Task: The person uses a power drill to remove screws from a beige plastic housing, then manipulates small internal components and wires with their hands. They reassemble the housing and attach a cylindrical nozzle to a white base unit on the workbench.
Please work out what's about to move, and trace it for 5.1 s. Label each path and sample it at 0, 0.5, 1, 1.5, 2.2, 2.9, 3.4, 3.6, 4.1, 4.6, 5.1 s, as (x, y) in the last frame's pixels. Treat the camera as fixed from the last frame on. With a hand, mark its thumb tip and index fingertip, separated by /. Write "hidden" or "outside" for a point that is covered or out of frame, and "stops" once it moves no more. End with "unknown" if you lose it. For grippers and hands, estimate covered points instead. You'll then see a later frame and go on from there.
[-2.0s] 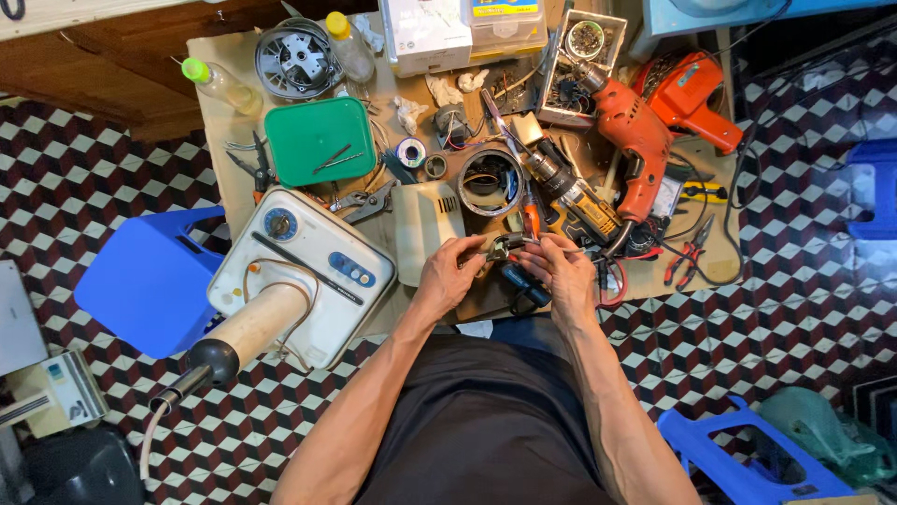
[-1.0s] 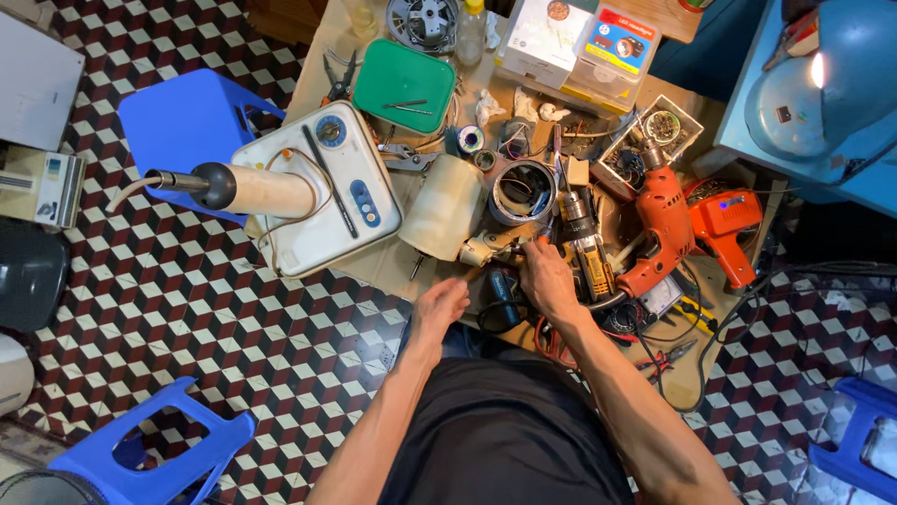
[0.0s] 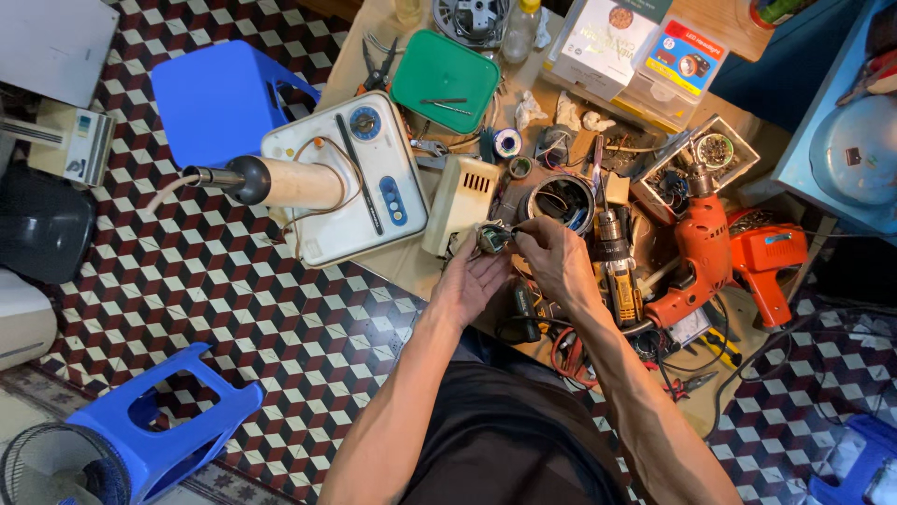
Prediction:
beige vented fan housing with wired neck joint: (465, 206) (468, 209) (475, 196) (479, 192) (456, 184) (464, 175) (465, 177) (469, 179) (474, 185) (479, 191) (479, 191)
left hand: (470, 234)/(497, 245) (478, 247)/(493, 261) (502, 237)/(503, 224) (510, 235)/(505, 229) (491, 230)/(487, 224) (488, 227)/(493, 220) (481, 220)/(482, 216) (482, 220)/(484, 217) (488, 245)/(498, 236) (503, 251)/(505, 256) (512, 249)/(509, 246)
right hand: (523, 236)/(525, 233) (525, 234)/(520, 230) (524, 251)/(531, 226) (524, 250)/(535, 235) (530, 251)/(538, 251) (524, 248)/(527, 244) (518, 252)/(524, 246) (535, 244)/(536, 246) (545, 243)/(549, 241) (513, 264)/(512, 258) (510, 264)/(510, 264)

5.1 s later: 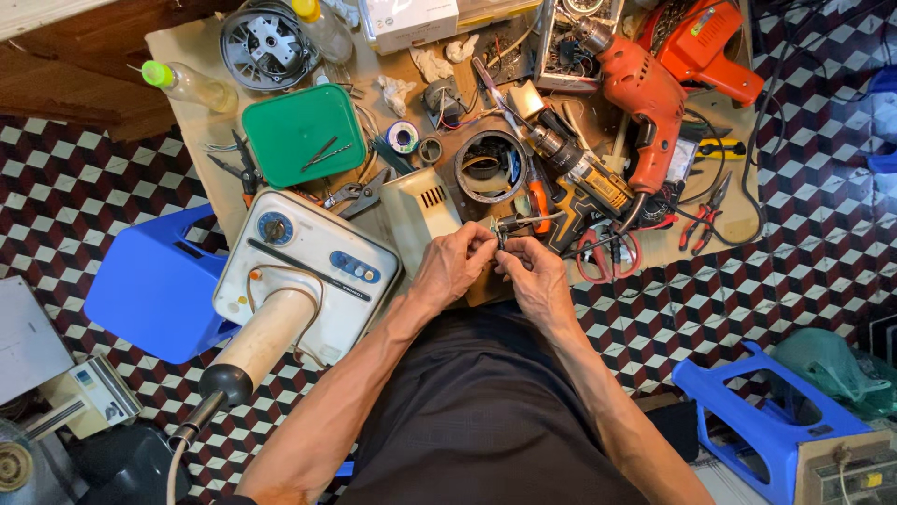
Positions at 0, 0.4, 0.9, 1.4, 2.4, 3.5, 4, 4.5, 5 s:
left hand: (492, 242)/(487, 239) (495, 242)/(490, 243) (489, 232)/(490, 246) (498, 223)/(495, 241) (500, 234)/(502, 244) (500, 229)/(505, 238) (501, 249)/(503, 232) (491, 245)/(483, 243) (515, 254)/(510, 245)
right hand: (501, 254)/(500, 251) (500, 251)/(496, 247) (493, 249)/(495, 245) (497, 246)/(502, 241) (513, 240)/(521, 245) (516, 243)/(509, 247) (501, 248)/(504, 256) (497, 255)/(496, 255) (501, 255)/(507, 240)

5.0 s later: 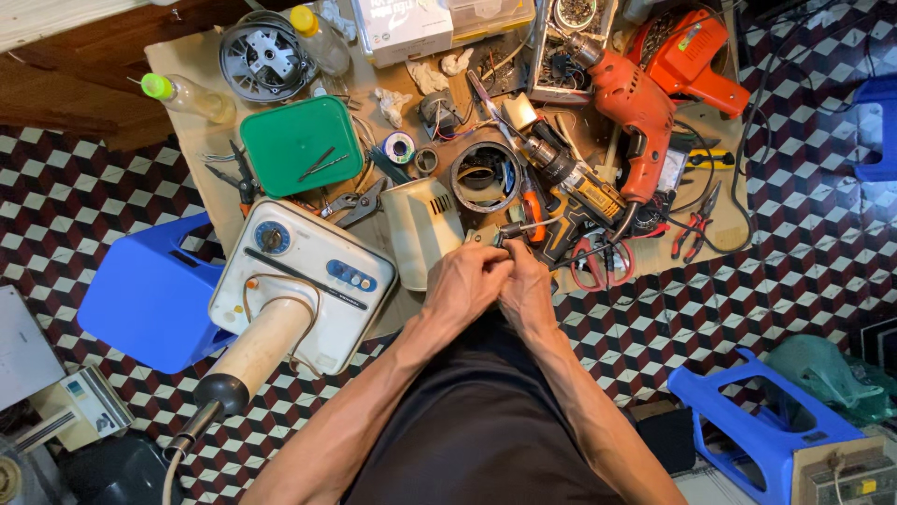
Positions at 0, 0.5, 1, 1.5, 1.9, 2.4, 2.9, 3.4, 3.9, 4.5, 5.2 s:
left hand: (509, 264)/(504, 254) (508, 239)/(507, 254) (497, 232)/(499, 245) (497, 248)/(502, 243) (492, 247)/(498, 241) (494, 253)/(499, 240) (489, 252)/(484, 244) (490, 248)/(485, 242) (484, 207)/(484, 199) (497, 264)/(504, 240) (493, 250)/(503, 240)
right hand: (496, 264)/(501, 249) (508, 251)/(499, 254) (513, 246)/(501, 252) (512, 249)/(503, 249) (506, 245)/(499, 249) (504, 245)/(502, 248) (510, 246)/(499, 243) (494, 256)/(501, 242) (507, 246)/(503, 246) stops

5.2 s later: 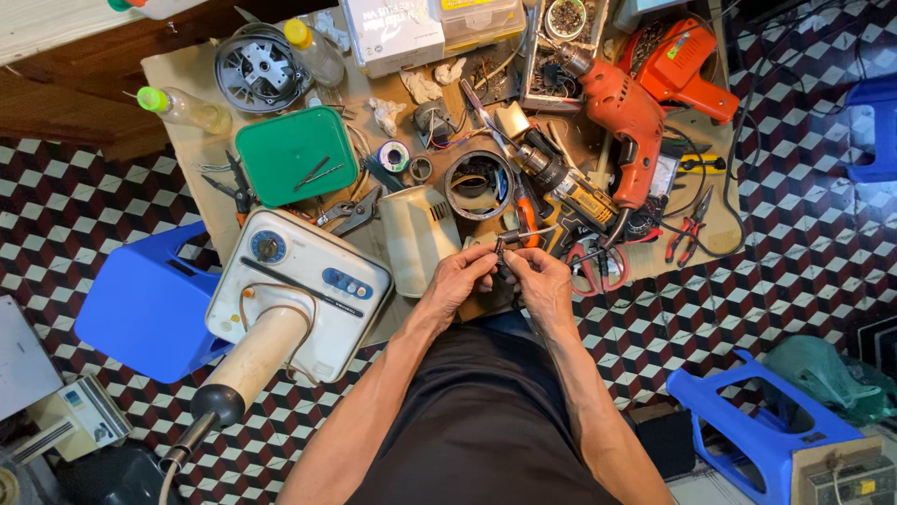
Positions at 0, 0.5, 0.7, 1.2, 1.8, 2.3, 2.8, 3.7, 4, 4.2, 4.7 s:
right hand: (509, 254)/(507, 258) (511, 256)/(509, 266) (509, 256)/(506, 267) (504, 258)/(505, 270) (504, 258)/(506, 270) (506, 259)/(508, 272) (512, 261)/(517, 269) (516, 260)/(521, 268) (519, 261)/(525, 268) (521, 261)/(526, 268) (527, 258)/(518, 259)

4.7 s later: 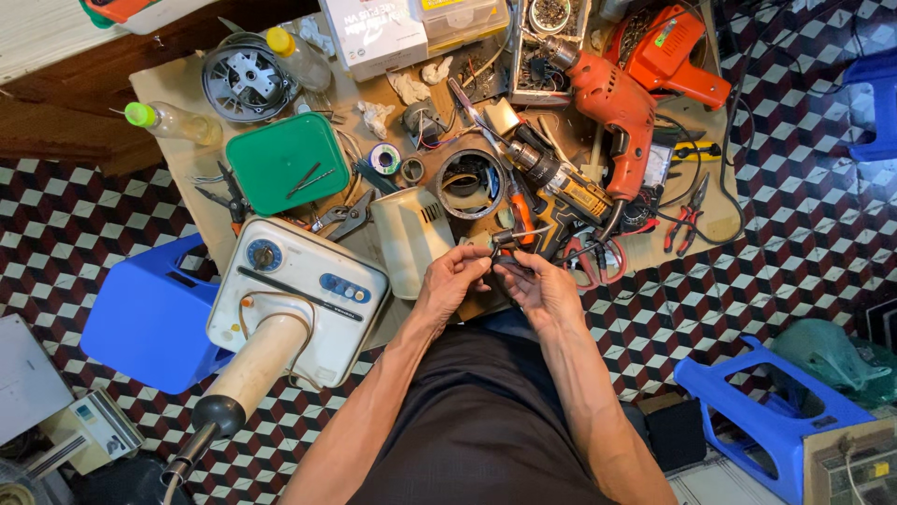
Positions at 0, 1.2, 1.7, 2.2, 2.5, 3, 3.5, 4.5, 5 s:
right hand: (521, 253)/(513, 254) (503, 251)/(494, 250) (502, 258)/(492, 245) (515, 251)/(497, 248) (491, 263)/(495, 259) (515, 240)/(498, 246) (498, 251)/(491, 261) (623, 270)/(635, 277) (628, 266)/(644, 238)

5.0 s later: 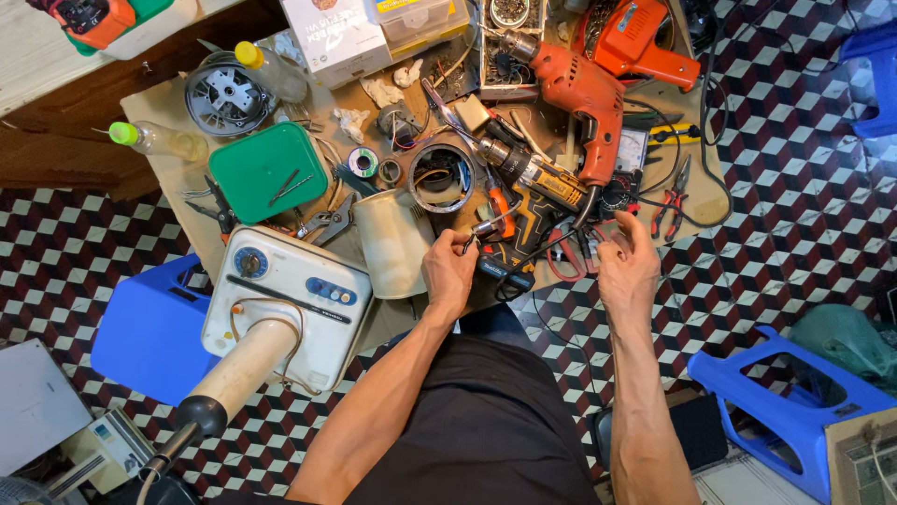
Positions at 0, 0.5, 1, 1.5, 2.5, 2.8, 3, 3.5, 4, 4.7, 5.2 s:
beige vented fan housing with wired neck joint: (394, 244) (388, 246) (395, 239) (410, 236) (367, 248) (347, 246) (340, 244) (340, 242) (338, 239) stops
left hand: (473, 244)/(465, 241) (458, 235)/(462, 242) (457, 235)/(459, 229) (482, 223)/(478, 229) (417, 269)/(415, 259) (402, 263)/(403, 252) (402, 264)/(403, 254) (391, 264)/(392, 254) (395, 254)/(397, 247) (388, 259)/(385, 251) (383, 255)/(385, 246)
right hand: (605, 245)/(620, 216) (649, 254)/(631, 258) (688, 192)/(679, 187) (508, 203)/(502, 218) (451, 239)/(450, 238) (437, 250)/(437, 246) (431, 250)/(433, 246) (433, 248)/(434, 242) (420, 248)/(425, 243) (422, 236)/(425, 236) (414, 237)/(417, 237)

